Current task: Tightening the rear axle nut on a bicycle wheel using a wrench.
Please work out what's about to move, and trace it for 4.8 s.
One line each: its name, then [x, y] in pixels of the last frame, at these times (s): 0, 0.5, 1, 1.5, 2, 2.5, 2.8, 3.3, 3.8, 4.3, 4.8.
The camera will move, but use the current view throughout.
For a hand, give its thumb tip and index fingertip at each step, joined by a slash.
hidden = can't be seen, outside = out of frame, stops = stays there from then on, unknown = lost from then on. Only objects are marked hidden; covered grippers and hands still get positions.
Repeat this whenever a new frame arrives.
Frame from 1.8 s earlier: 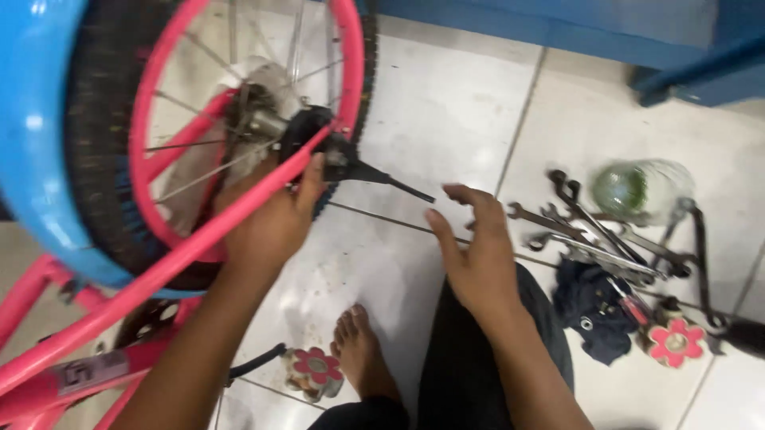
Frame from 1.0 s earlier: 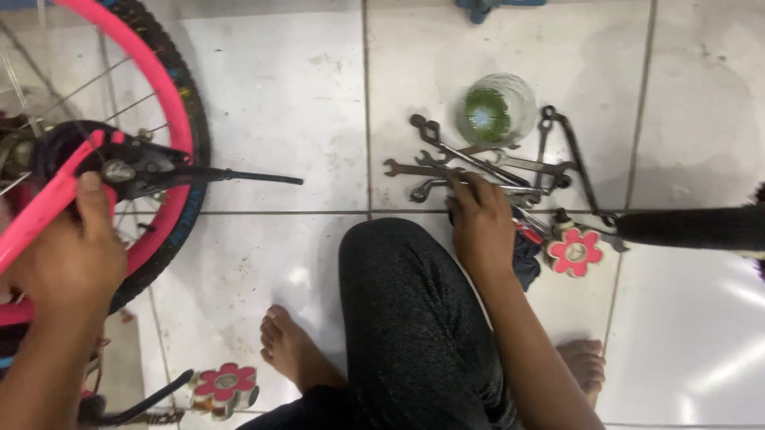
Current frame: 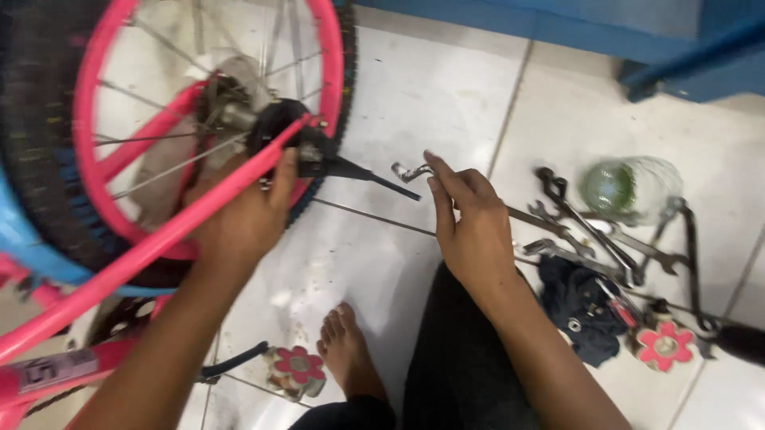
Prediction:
silver offset ring wrench: [469, 209] [359, 196] [356, 192] [469, 181] [478, 166] [476, 159] [446, 172] [348, 189] [316, 222] [368, 223] [480, 195]
left hand: [294, 151]/[256, 172] [284, 156]/[261, 176] [285, 157]/[262, 176] [288, 156]/[259, 172] [286, 153]/[261, 175] [288, 154]/[258, 173] [283, 162]/[258, 177] [281, 162]/[262, 181] [285, 158]/[265, 178] [285, 159]/[258, 173] [276, 155]/[263, 170]
right hand: [434, 182]/[427, 161] [335, 195]/[340, 159] [335, 197]/[342, 160] [519, 174]/[521, 161] [513, 167]/[508, 174] [442, 172]/[442, 147] [428, 159]/[428, 149] [338, 189]/[326, 203] [311, 186]/[300, 214] [390, 176]/[372, 200] [510, 165]/[503, 157]

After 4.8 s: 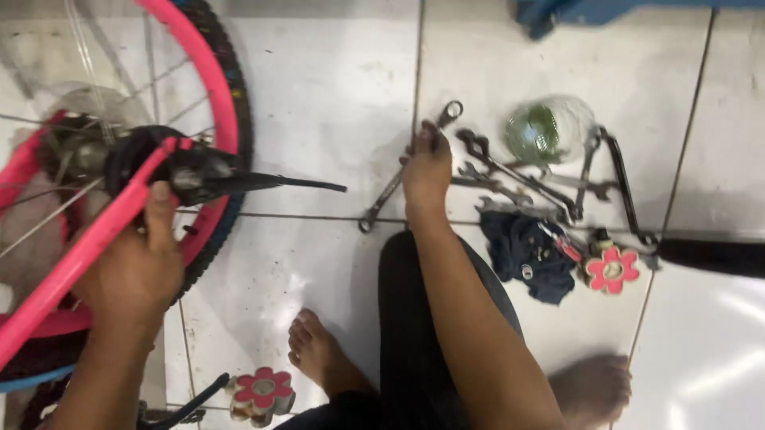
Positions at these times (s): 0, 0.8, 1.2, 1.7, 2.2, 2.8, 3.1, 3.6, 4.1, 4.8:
dark offset ring wrench: [520, 177] [523, 173] [498, 185] [277, 225] [231, 238] [208, 290] [292, 221] [313, 223] [244, 225] [240, 231]
left hand: [161, 187]/[161, 204] [152, 185]/[132, 200] [169, 183]/[149, 218] [161, 198]/[145, 211] [151, 192]/[143, 219] [154, 196]/[151, 216] [152, 199]/[147, 222] [143, 197]/[142, 228] [142, 196]/[146, 224] [153, 194]/[146, 220]
right hand: [428, 131]/[422, 123] [480, 154]/[486, 148] [457, 183]/[460, 170] [238, 208]/[230, 201] [210, 207]/[202, 220] [183, 208]/[178, 223] [312, 174]/[304, 179] [328, 161]/[304, 163] [220, 177]/[230, 224] [220, 182]/[222, 236]

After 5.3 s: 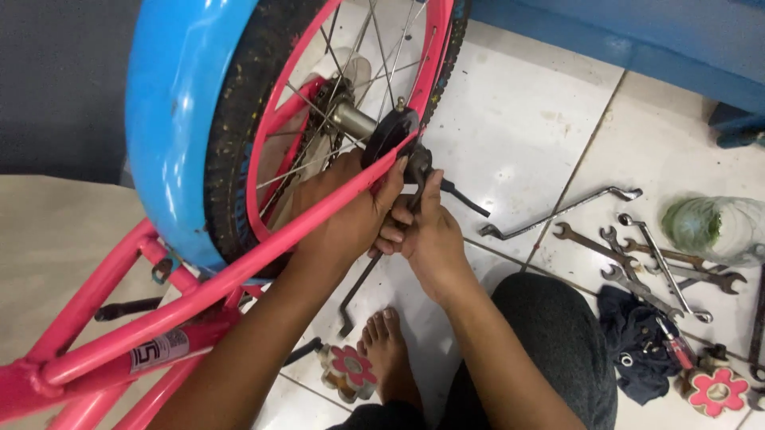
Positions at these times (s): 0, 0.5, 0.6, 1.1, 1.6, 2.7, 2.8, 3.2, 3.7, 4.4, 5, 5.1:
dark offset ring wrench: [385, 242] [383, 268] [383, 270] [418, 272] [429, 259] [391, 228] [402, 229] [430, 214] [412, 227] [376, 265] [513, 54] [490, 80]
left hand: [405, 166]/[366, 179] [405, 174]/[368, 178] [397, 177]/[369, 180] [399, 177]/[361, 184] [399, 173]/[364, 181] [406, 167]/[370, 179] [401, 164]/[367, 176] [397, 175]/[358, 179] [418, 177]/[363, 179] [402, 186]/[371, 174] [396, 175]/[363, 180] [396, 175]/[361, 180]
right hand: [445, 171]/[402, 223] [431, 198]/[408, 203] [424, 206]/[399, 202] [447, 212]/[413, 216] [449, 195]/[432, 238] [438, 196]/[398, 228] [440, 192]/[405, 229] [445, 184]/[427, 222] [430, 187]/[397, 216] [421, 193]/[375, 235] [495, 102]/[492, 121] [496, 90]/[497, 117]

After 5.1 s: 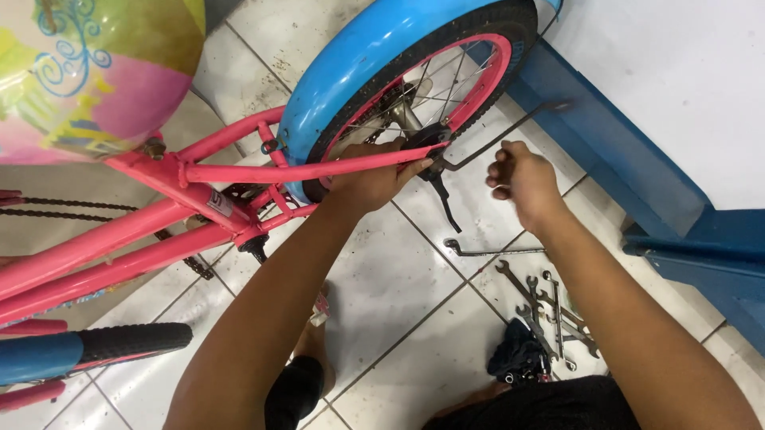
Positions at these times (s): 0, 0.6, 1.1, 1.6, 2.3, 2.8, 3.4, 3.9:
dark offset ring wrench: [502, 135] [487, 207] [509, 181] [530, 123] [481, 205] [519, 197] [487, 288] [382, 278]
left hand: [428, 161]/[397, 159] [427, 164]/[394, 161] [427, 164]/[394, 162] [424, 165]/[395, 162] [420, 164]/[393, 162] [427, 167]/[395, 156] [389, 206]/[388, 166] [282, 297]/[285, 270]
right hand: [503, 143]/[497, 159] [454, 192]/[455, 188] [477, 188]/[487, 182] [485, 152]/[491, 154] [457, 184]/[447, 189] [497, 195]/[502, 195] [473, 285]/[470, 274] [359, 289]/[375, 290]

